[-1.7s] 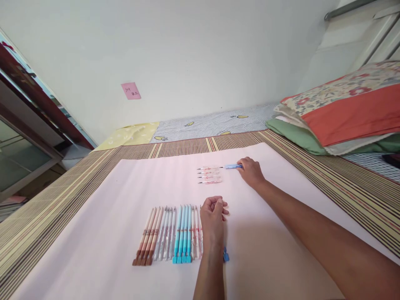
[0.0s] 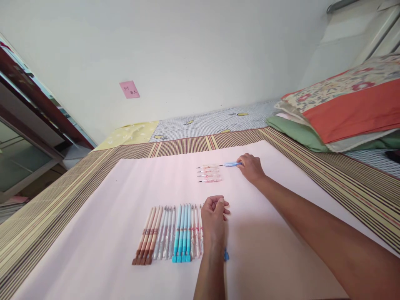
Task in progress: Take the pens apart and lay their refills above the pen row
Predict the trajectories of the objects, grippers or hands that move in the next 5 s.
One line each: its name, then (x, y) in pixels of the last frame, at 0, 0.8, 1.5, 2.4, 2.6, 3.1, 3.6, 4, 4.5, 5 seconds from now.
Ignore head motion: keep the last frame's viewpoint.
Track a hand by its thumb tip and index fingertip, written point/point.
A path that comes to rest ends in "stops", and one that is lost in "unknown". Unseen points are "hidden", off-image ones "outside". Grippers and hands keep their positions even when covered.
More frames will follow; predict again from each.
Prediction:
blue pen with shaped end: (226, 254) (226, 254) (226, 254) (226, 254) (230, 236) (242, 219) (255, 222) (263, 218) (274, 222) (281, 220)
left hand: (223, 197)/(223, 198) (219, 197)/(219, 200) (186, 192)/(191, 206) (168, 198)/(171, 208) (170, 197)/(173, 208) (214, 193)/(211, 198) (213, 195)/(213, 196) (222, 199)/(221, 195) (228, 200)/(225, 200) (224, 196)/(223, 196)
right hand: (240, 164)/(238, 163) (233, 181)/(231, 182) (231, 206)/(230, 210) (223, 226)/(213, 212) (227, 226)/(216, 211) (234, 211)/(228, 206) (235, 202)/(233, 199) (239, 195)/(234, 194) (242, 195)/(238, 197) (242, 193)/(240, 196)

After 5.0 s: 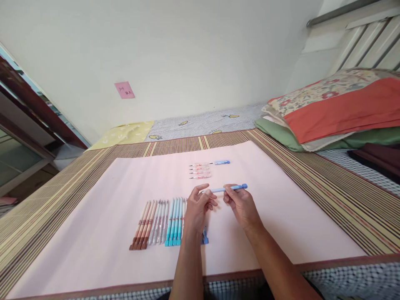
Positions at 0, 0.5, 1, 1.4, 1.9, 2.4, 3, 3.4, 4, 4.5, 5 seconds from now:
blue pen with shaped end: (224, 189) (223, 190) (222, 190) (225, 190) (235, 189) (223, 196) (212, 201) (208, 204) (207, 202) (214, 214) (215, 213)
pale blue pen tip section: hidden hidden hidden (203, 191) (203, 191) (203, 188) (192, 185) (187, 186) (188, 185) (208, 189) (207, 189)
white pen refill: hidden hidden hidden (215, 191) (213, 186) (211, 184) (199, 178) (194, 178) (195, 177) (218, 184) (229, 181)
left hand: (210, 188)/(210, 189) (210, 189)/(209, 190) (209, 189)/(209, 193) (209, 189)/(208, 194) (200, 190)/(200, 193) (197, 190)/(199, 192) (187, 189)/(190, 191) (182, 190)/(186, 192) (183, 188)/(185, 192) (204, 189)/(203, 197) (203, 190)/(204, 196)
right hand: (225, 186)/(224, 189) (223, 187)/(222, 190) (222, 188)/(221, 190) (222, 188)/(220, 190) (228, 186)/(226, 187) (218, 192)/(217, 194) (204, 201)/(203, 200) (200, 203)/(197, 202) (206, 199)/(207, 204) (218, 184)/(216, 185) (236, 177)/(233, 180)

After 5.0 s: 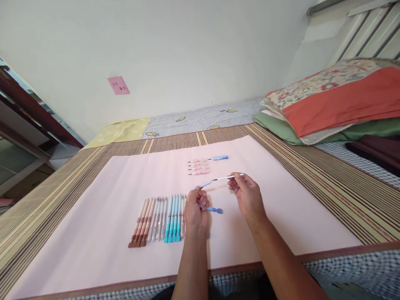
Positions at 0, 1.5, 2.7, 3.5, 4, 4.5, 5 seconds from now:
blue pen with shaped end: (213, 209) (215, 213) (215, 212) (220, 218) (217, 215) stops
pale blue pen tip section: (206, 185) (217, 174) (219, 161) stops
white pen refill: (227, 177) hidden hidden (221, 179) (220, 182) (224, 171) (220, 163)
left hand: (201, 186)/(202, 192) (209, 185)/(208, 188) (209, 186)/(209, 189) (216, 187)/(219, 191) (212, 186)/(211, 195) (212, 186)/(210, 190) (213, 186)/(211, 190)
right hand: (234, 172)/(231, 175) (225, 173)/(221, 173) (227, 159)/(225, 160) (224, 161)/(217, 168) (223, 177)/(222, 178) (230, 170)/(229, 173) (227, 161)/(227, 164)

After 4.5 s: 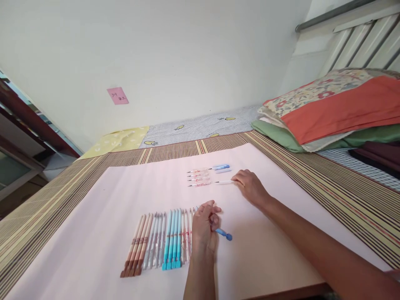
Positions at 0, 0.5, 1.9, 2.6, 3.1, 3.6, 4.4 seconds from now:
blue pen with shaped end: (223, 232) (223, 234) (224, 234) (224, 235) (224, 235) (222, 232) (220, 222)
white pen refill: (227, 182) (222, 173) stops
left hand: (215, 200)/(213, 204) (216, 201)/(214, 204) (217, 202)/(215, 204) (217, 203)/(215, 204) (217, 202)/(215, 205) (211, 200)/(213, 202) (199, 195)/(207, 198)
right hand: (233, 181)/(232, 184) (229, 170)/(229, 174) (228, 171)/(233, 172) (227, 171)/(233, 171) (226, 170)/(232, 172) (232, 171)/(234, 174) (222, 224)/(222, 226)

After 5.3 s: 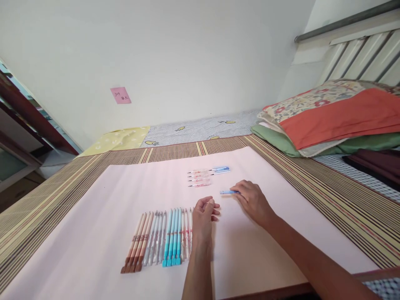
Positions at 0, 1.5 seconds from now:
blue pen with shaped end: (231, 193) (222, 173)
right hand: (235, 192)/(230, 192) (228, 172)/(225, 173)

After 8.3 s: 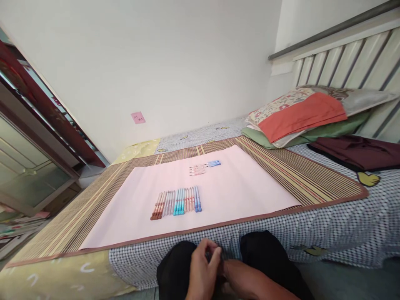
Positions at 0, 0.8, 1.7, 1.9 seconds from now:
blue pen with shaped end: (198, 198) (198, 200) (209, 188) (216, 178)
left hand: (217, 249)/(217, 253) (190, 254)/(189, 245) unknown
right hand: (218, 289)/(217, 285) (203, 213)/(200, 212) (214, 190)/(213, 190) (217, 175)/(219, 178)

